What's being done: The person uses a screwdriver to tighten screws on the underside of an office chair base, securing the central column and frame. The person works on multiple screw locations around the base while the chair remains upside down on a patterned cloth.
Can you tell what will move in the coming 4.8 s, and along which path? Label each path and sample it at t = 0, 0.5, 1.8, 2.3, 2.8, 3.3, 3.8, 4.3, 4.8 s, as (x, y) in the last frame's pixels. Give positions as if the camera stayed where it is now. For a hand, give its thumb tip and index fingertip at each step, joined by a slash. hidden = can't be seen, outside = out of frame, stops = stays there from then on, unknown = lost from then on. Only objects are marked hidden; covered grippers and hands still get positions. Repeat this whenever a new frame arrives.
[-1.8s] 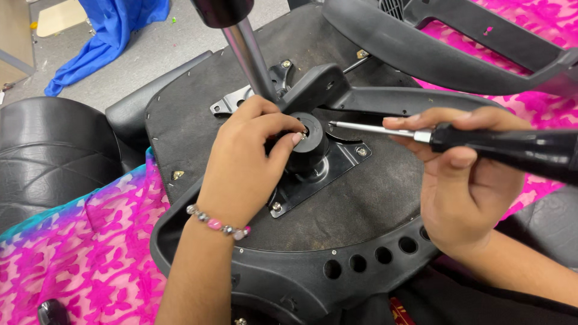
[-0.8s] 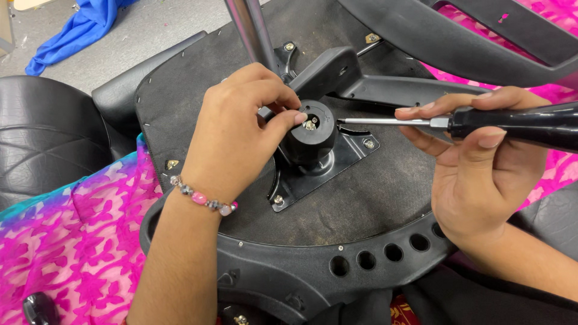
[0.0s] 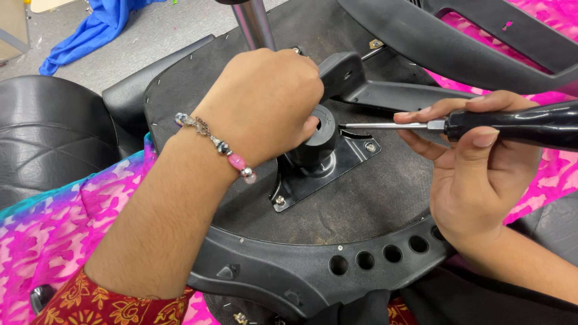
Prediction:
black-handled screwdriver: (470, 125) (502, 124) (503, 110) (430, 42) (465, 42) (555, 24) (564, 58) (464, 117) (428, 140)
left hand: (310, 119)/(291, 102) (311, 112)/(309, 112) (304, 132)/(290, 112) (311, 140)/(298, 119) (324, 128)/(312, 112) (356, 118)/(346, 116) (436, 191)/(427, 191) (441, 195)/(432, 198) (441, 203)/(432, 205)
right hand: (483, 126)/(471, 108) (495, 123)/(481, 106) (502, 114)/(484, 92) (443, 54)/(421, 42) (493, 63)/(456, 56) (571, 42)/(519, 40) (471, 91)/(458, 90) (429, 122)/(415, 128) (412, 129)/(383, 149)

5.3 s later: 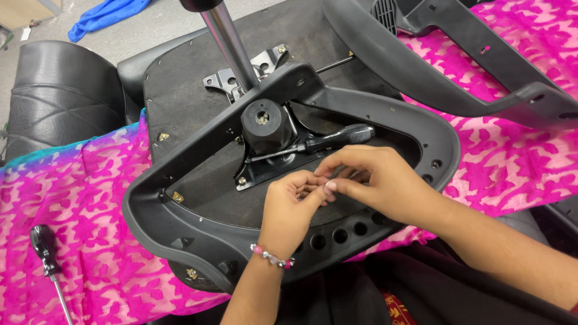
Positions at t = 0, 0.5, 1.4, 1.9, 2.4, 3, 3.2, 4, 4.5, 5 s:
small metal screw: (324, 185) (336, 195) hidden hidden hidden hidden hidden hidden hidden hidden
left hand: (331, 186)/(332, 186) (335, 194)/(339, 202) (340, 232)/(328, 229) (339, 230)/(327, 232) (333, 168)/(331, 155) (311, 105)/(316, 102) (312, 106)/(318, 101) (292, 96)/(318, 96) (295, 98)/(316, 97) (285, 105)/(319, 101)
right hand: (332, 188)/(325, 179) (343, 197)/(346, 197) (336, 228)/(337, 219) (333, 215)/(334, 206) (340, 133)/(341, 125) (312, 93)/(311, 84) (312, 94)/(308, 87) (312, 103)/(314, 97) stops

